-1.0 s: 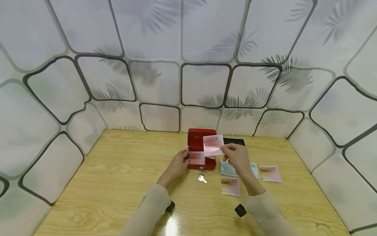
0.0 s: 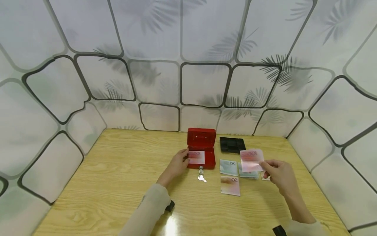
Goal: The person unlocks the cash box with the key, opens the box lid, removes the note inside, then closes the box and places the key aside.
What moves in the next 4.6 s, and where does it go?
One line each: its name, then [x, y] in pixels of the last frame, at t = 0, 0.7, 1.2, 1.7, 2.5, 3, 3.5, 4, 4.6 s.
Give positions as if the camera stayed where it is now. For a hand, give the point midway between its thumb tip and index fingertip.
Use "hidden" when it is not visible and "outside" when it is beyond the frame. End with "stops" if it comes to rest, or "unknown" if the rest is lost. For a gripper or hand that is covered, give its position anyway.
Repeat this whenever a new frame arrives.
pink 100 banknote: [252, 161] [264, 180] [255, 189] stops
right hand: [259, 163] [271, 182] [262, 191] [260, 195] [260, 195] [263, 192] [257, 172] [232, 157] [215, 152]

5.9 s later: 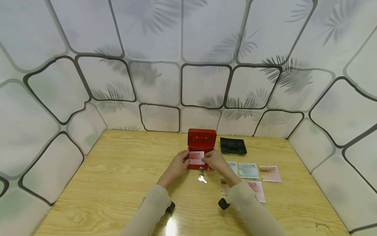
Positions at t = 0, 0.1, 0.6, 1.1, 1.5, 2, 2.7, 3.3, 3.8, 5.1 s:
pink 100 banknote: [197, 158] [197, 157] [196, 156] [196, 155] [197, 155] [197, 155] [207, 147] [237, 151] [262, 160] [279, 193]
right hand: [202, 161] [202, 159] [199, 156] [200, 158] [201, 157] [201, 156] [213, 150] [243, 154] [267, 164] [284, 194]

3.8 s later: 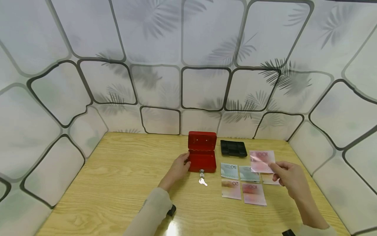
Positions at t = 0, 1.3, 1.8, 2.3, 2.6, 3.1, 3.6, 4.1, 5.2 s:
pink 100 banknote: [262, 161] [279, 194] [276, 196] stops
right hand: [268, 165] [286, 196] [283, 201] [282, 200] [283, 199] [286, 190] [274, 166] [258, 148] [244, 146]

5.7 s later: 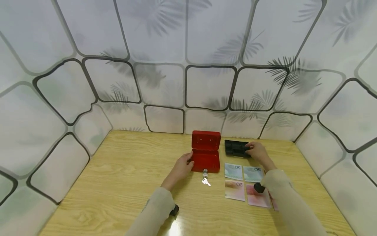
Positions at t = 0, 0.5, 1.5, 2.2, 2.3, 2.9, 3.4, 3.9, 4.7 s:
black coin tray: [238, 149] [238, 148] [239, 147] [239, 151] [237, 152] [221, 157] [212, 157] [206, 157] [205, 158]
right hand: [245, 149] [246, 150] [247, 149] [248, 152] [246, 153] [229, 157] [220, 157] [217, 157] [214, 158]

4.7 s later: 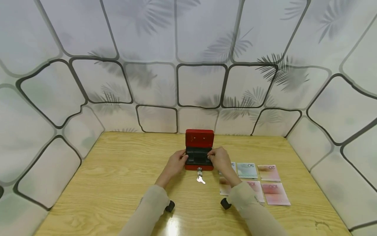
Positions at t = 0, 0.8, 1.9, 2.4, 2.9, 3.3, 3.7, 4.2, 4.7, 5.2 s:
red metal cash box: [199, 150] [199, 150] [199, 150] [199, 150] [199, 151] [199, 152] [199, 155] [199, 156] stops
left hand: [187, 152] [188, 154] [184, 132] [187, 128] [187, 130] [188, 133] [188, 139] [188, 148] [188, 154] [187, 157]
right hand: [208, 156] [208, 157] [215, 131] [210, 130] [210, 133] [210, 135] [209, 142] [209, 150] [209, 155] [208, 158]

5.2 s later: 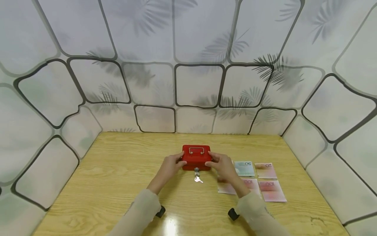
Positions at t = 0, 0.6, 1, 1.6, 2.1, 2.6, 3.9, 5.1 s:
right hand: [206, 157] [205, 158] [205, 158] [205, 158] [203, 169] [196, 177] stops

